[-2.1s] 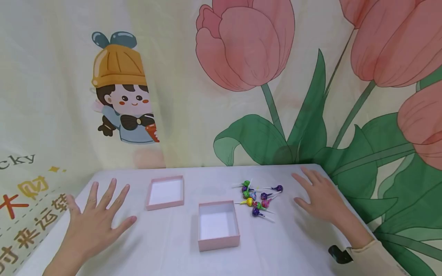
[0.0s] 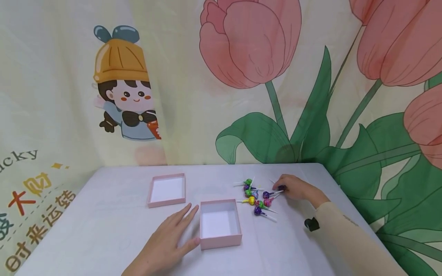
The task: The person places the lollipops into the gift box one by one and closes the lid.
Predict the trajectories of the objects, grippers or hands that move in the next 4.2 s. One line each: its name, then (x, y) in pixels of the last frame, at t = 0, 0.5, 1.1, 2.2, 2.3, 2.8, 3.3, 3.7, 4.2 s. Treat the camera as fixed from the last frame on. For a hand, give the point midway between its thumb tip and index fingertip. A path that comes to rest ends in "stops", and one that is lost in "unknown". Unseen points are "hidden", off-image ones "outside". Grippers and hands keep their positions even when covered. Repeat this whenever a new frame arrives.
purple lollipop: (282, 188) (284, 188) (284, 189) (280, 175) (276, 175) (232, 190) (214, 204) (211, 209) (208, 212)
right hand: (266, 190) (267, 190) (270, 191) (266, 178) (261, 178) (220, 193) (203, 205) (198, 210) (196, 211)

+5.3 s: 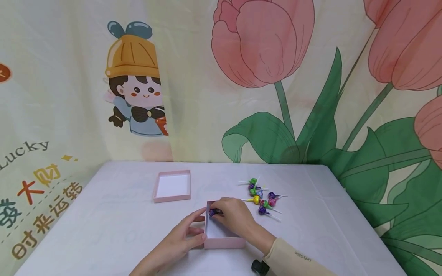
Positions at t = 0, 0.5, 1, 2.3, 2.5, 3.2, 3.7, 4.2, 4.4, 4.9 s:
right hand: (200, 211) (201, 211) (202, 212) (242, 185) (251, 184) (258, 192) (259, 194) (259, 194) (259, 194) (257, 190)

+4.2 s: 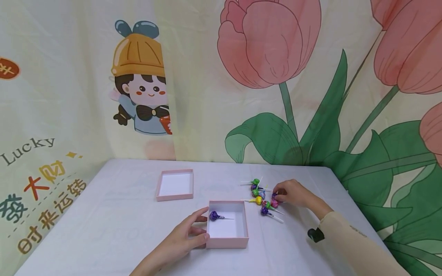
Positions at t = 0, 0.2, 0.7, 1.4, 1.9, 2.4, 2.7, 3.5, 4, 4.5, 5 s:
purple lollipop: (275, 195) (275, 195) (273, 190) (260, 187) (246, 192) (227, 201) (220, 205) (217, 211) (216, 212) (215, 216) (215, 218)
right hand: (261, 195) (262, 195) (260, 191) (247, 189) (234, 194) (215, 201) (209, 205) (205, 211) (204, 211) (203, 215) (203, 217)

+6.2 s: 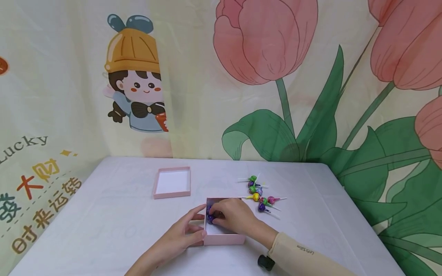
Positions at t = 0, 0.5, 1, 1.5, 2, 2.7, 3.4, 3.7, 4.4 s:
pink lollipop: (271, 200) (271, 200) (271, 200) (271, 200) (271, 200) (272, 200) (272, 199) (271, 193) (246, 196)
right hand: (200, 216) (200, 214) (220, 200) (253, 189) (261, 194) (259, 199) (259, 198) (257, 193) (234, 196)

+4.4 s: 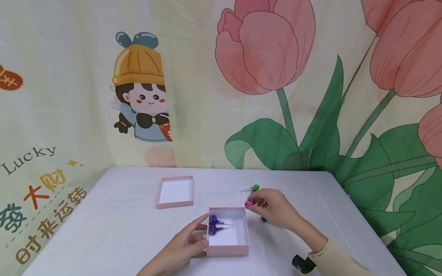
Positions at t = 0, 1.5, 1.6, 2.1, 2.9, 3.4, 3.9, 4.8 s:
pink lollipop: (249, 204) (215, 227) (214, 228) (213, 231) (212, 234) stops
right hand: (237, 204) (204, 225) (203, 226) (203, 229) (203, 230) (202, 232) (202, 232) (230, 207)

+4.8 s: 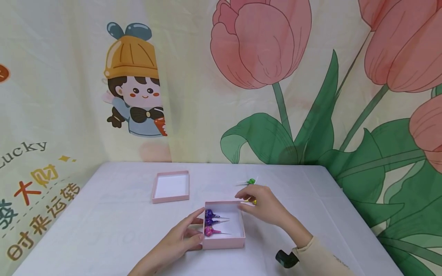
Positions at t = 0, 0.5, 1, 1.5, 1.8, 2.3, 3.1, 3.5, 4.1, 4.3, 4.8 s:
green and red lollipop: (262, 204) (262, 204) (262, 204) (263, 203) (262, 203) (263, 202) (261, 196) (248, 196) (224, 202) (220, 206) (214, 217)
right hand: (226, 201) (250, 195) (252, 200) (250, 201) (250, 202) (251, 202) (248, 197) (236, 197) (213, 203) (208, 206) (203, 217)

